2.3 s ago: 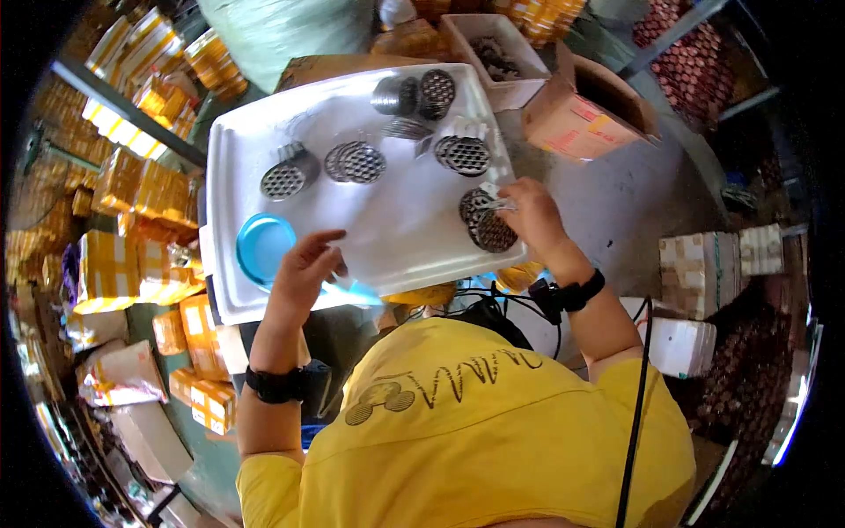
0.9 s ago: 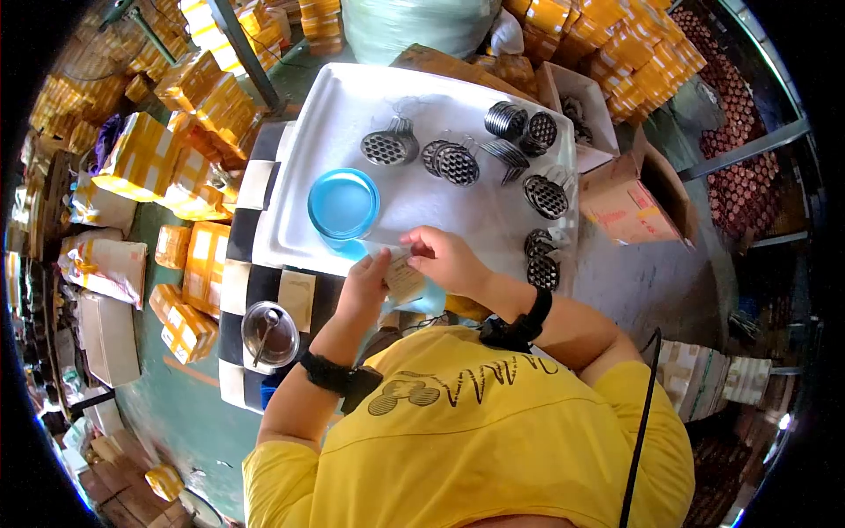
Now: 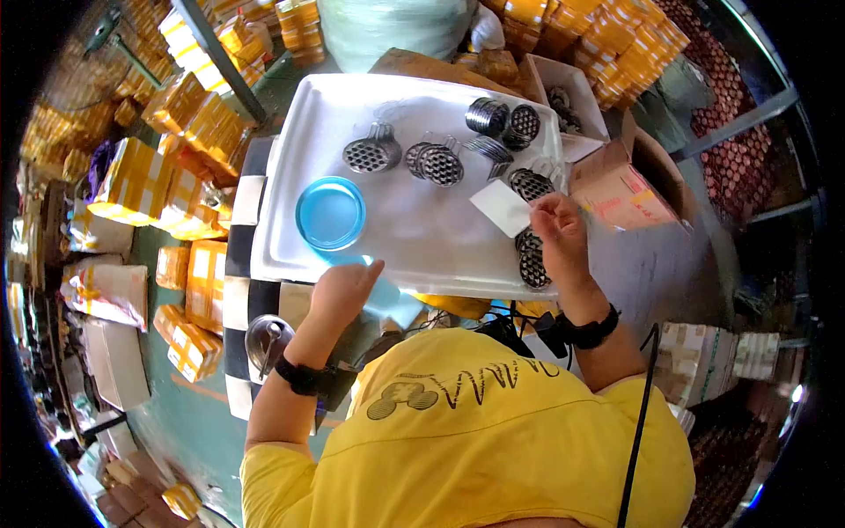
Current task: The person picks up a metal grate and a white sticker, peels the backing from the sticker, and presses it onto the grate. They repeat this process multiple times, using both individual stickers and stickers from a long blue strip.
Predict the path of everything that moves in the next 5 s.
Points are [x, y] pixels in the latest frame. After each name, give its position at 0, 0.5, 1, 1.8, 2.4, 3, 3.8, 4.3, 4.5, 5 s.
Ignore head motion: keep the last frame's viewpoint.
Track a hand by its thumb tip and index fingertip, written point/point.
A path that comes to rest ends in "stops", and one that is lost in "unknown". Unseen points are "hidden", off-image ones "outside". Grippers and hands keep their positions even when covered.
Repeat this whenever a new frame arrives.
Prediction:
round perforated metal grate: [441, 165] [446, 164] [437, 181] [441, 287] [438, 289] [455, 281] [461, 274] [458, 265] [460, 273] [466, 282]
long blue sticker strip: [379, 293] [341, 263] stops
white sticker: [502, 207] [567, 257] [585, 250] [480, 250] [483, 260] [471, 242] [472, 228] [472, 216] [478, 222] [479, 230]
left hand: [379, 267]/[364, 280] [445, 175]/[428, 150] [431, 170]/[426, 166] [433, 267]/[455, 254] [433, 264]/[453, 256] [444, 254]/[461, 245] [456, 248]/[464, 243] [452, 236]/[457, 229] [456, 241]/[465, 235] [460, 253]/[466, 249]
right hand: [528, 216]/[533, 211] [580, 267]/[586, 252] [595, 263]/[594, 252] [493, 254]/[480, 234] [519, 249]/[502, 222] [484, 242]/[492, 230] [485, 235]/[490, 221] [478, 225]/[486, 186] [477, 231]/[477, 215] [480, 233]/[483, 229]

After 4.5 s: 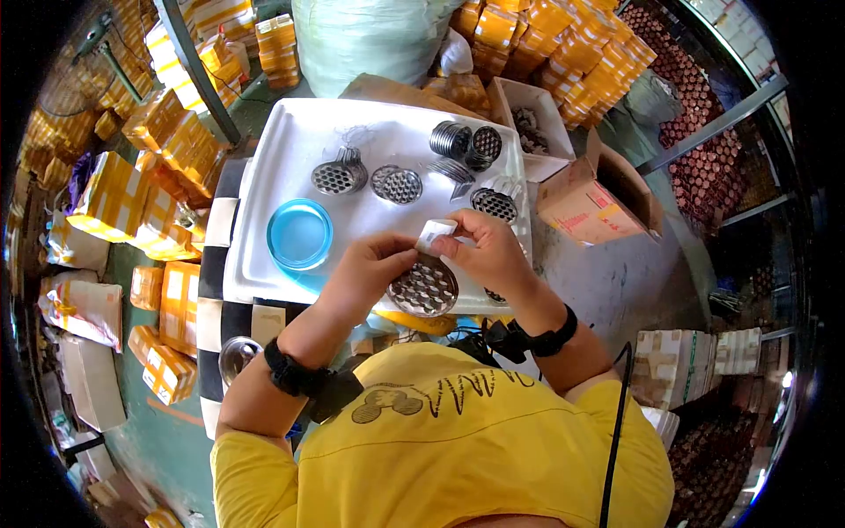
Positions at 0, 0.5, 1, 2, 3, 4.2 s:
round perforated metal grate: [422, 286] [428, 295] [425, 304] [441, 342] [501, 282] [501, 282]
long blue sticker strip: [308, 280] [308, 280] [308, 280] [308, 280] [350, 287] [345, 275]
white sticker: [436, 236] [435, 244] [431, 259] [451, 308] [510, 258] [510, 258]
left hand: [416, 254]/[425, 249] [420, 266]/[427, 263] [433, 279]/[436, 276] [459, 300]/[452, 298] [358, 304]/[355, 301] [346, 317]/[346, 285]
right hand: [435, 245]/[435, 230] [439, 247]/[442, 244] [444, 260]/[443, 257] [471, 306]/[471, 298] [363, 278]/[356, 280] [343, 275]/[337, 265]

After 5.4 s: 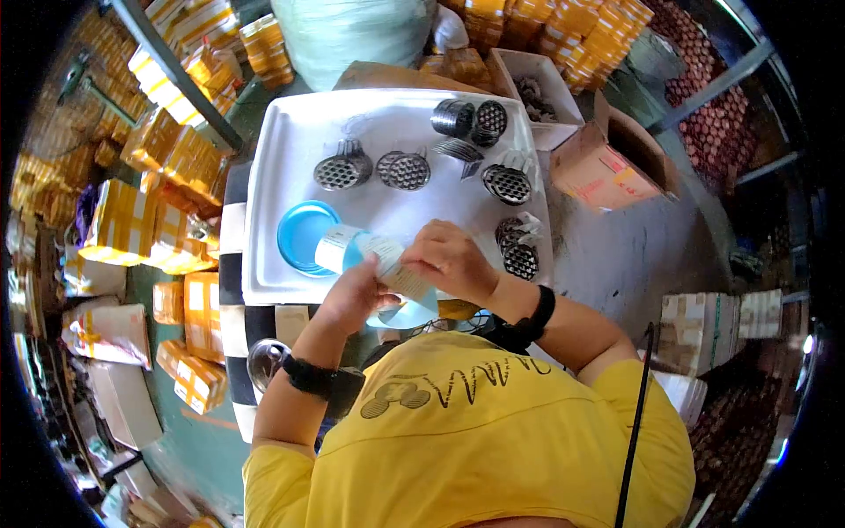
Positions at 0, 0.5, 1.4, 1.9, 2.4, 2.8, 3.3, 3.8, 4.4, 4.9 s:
round perforated metal grate: hidden hidden hidden [409, 230] [404, 225] [398, 219] [426, 264] [438, 288] [435, 296] [435, 295]
small stack of metal grates: [403, 170] [403, 170] [425, 212] [415, 216] stops
long blue sticker strip: [380, 264] [391, 253] [362, 255] stops
white sticker: [400, 271] [534, 212] [600, 262] [556, 232] [538, 226] [524, 224] [491, 220] [472, 226] [461, 249] [460, 249]
left hand: [368, 251]/[396, 259] [407, 258]/[377, 282] [428, 216]/[425, 200] [394, 219]/[387, 187] [385, 208]/[386, 204] [384, 198]/[394, 198] [418, 244]/[420, 240] [433, 259]/[444, 255] [433, 268]/[444, 252] [431, 267]/[441, 259]
right hand: [413, 264]/[410, 259] [548, 242]/[556, 228] [602, 282]/[613, 265] [578, 243]/[566, 232] [547, 234]/[548, 218] [535, 230]/[531, 214] [500, 221]/[494, 198] [480, 227]/[472, 197] [471, 249]/[458, 220] [468, 251]/[456, 219]

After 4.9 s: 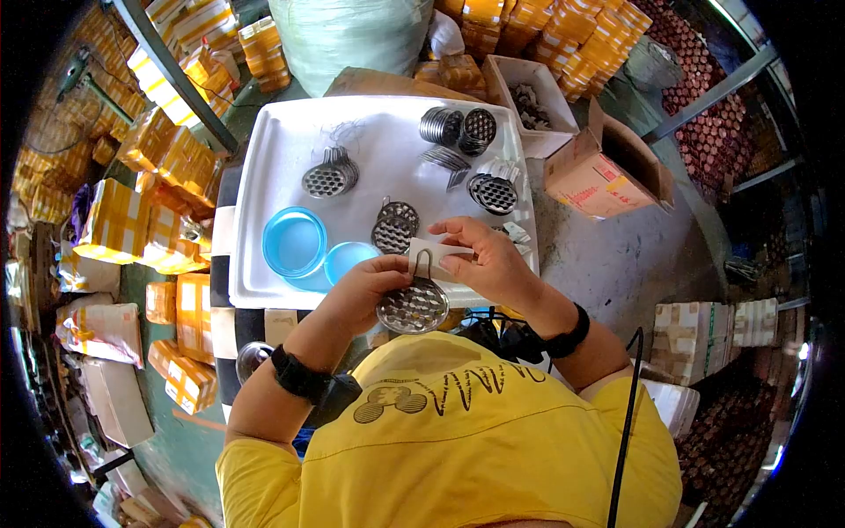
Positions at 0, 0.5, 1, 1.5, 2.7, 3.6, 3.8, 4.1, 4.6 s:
round perforated metal grate: [412, 305] [407, 327] [409, 316] [416, 307] [408, 319] [417, 312] [424, 307] [446, 304] [476, 323]
white sticker: [437, 260] [451, 279] [423, 269] [416, 253] [418, 245] [420, 247] [419, 255] [437, 252] [470, 290]
left hand: [408, 277]/[419, 269] [412, 291]/[427, 287] [406, 277]/[413, 271] [400, 272]/[414, 261] [407, 269]/[412, 266] [421, 271]/[420, 269] [422, 272]/[422, 274] [429, 260]/[424, 256] [470, 281]/[460, 283]
right hand: [445, 262]/[433, 230] [466, 271]/[435, 265] [428, 260]/[434, 253] [423, 242]/[431, 233] [415, 264]/[412, 242] [413, 250]/[418, 250] [430, 238]/[426, 243] [437, 271]/[437, 263] [463, 300]/[464, 294]

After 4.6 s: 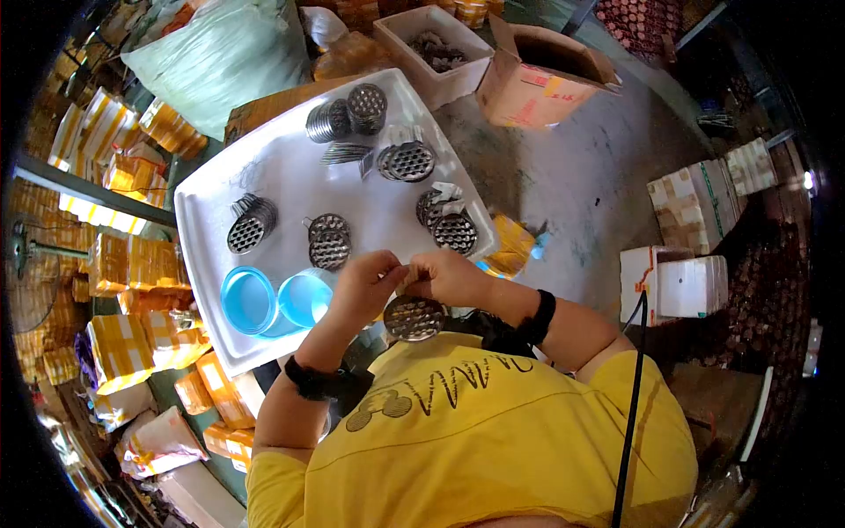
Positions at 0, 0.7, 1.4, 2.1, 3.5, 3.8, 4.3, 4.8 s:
round perforated metal grate: [415, 317] [434, 278] [438, 247] stops
long blue sticker strip: [305, 298] [305, 298] [314, 302] [306, 329] [279, 309] [269, 312] [269, 318] [246, 326]
white sticker: [408, 277] [438, 246] [437, 218] hidden hidden hidden hidden hidden
white sticker: hidden hidden hidden hidden [297, 304] [289, 301] [299, 257] [370, 194]
left hand: [402, 270]/[395, 276] [361, 277]/[359, 270] [331, 336]/[326, 325] [275, 321]/[266, 310] [265, 294]/[287, 280] [259, 291]/[285, 280] [260, 302]/[280, 302] [309, 246]/[303, 230]
right hand: [407, 290]/[408, 282] [441, 249]/[435, 243] [317, 279]/[323, 289] [304, 301]/[297, 299] [301, 291]/[285, 283] [293, 286]/[286, 281] [316, 249]/[313, 239] [389, 203]/[382, 175]

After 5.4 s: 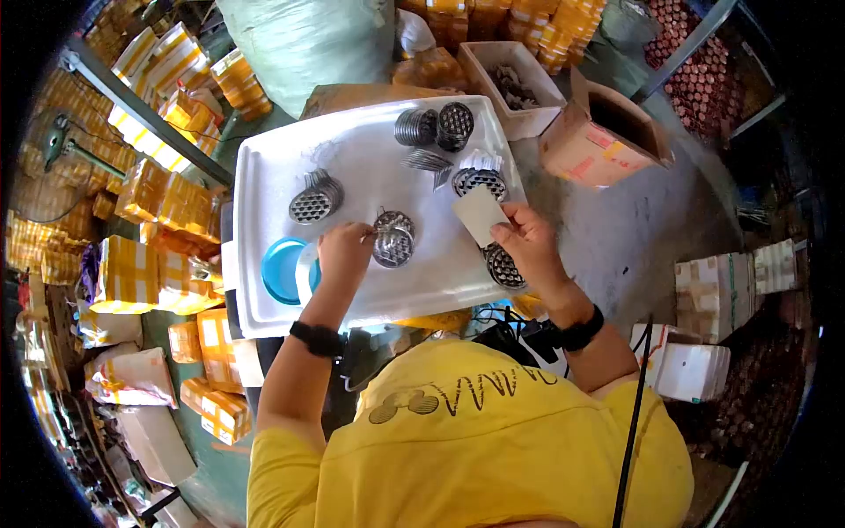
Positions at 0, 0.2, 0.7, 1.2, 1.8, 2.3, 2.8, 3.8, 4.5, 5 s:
round perforated metal grate: [392, 247] [397, 261] [396, 301] [392, 309] [406, 308] [407, 307] [404, 300] [422, 316] [499, 283] [492, 265]
long blue sticker strip: [308, 273] [308, 273] [308, 273] [308, 273] [308, 273] [308, 273] [308, 273] [308, 273] [308, 273] [338, 309]
white sticker: [482, 215] [458, 217] [414, 257] [422, 268] [404, 265] [401, 264] [401, 248] [417, 266] [504, 253] [505, 244]
left hand: [373, 238]/[368, 233] [381, 244]/[387, 246] [381, 282]/[396, 265] [379, 285]/[401, 274] [387, 284]/[402, 272] [392, 279]/[402, 273] [389, 269]/[396, 265] [419, 272]/[413, 270] [373, 260]/[369, 254] [342, 292]/[314, 271]
right hand: [492, 229]/[488, 213] [469, 230]/[461, 209] [435, 260]/[417, 240] [442, 257]/[413, 230] [412, 268]/[410, 255] [409, 265]/[408, 253] [402, 267]/[402, 247] [424, 283]/[428, 274] [511, 253]/[507, 248] [368, 324]/[370, 312]

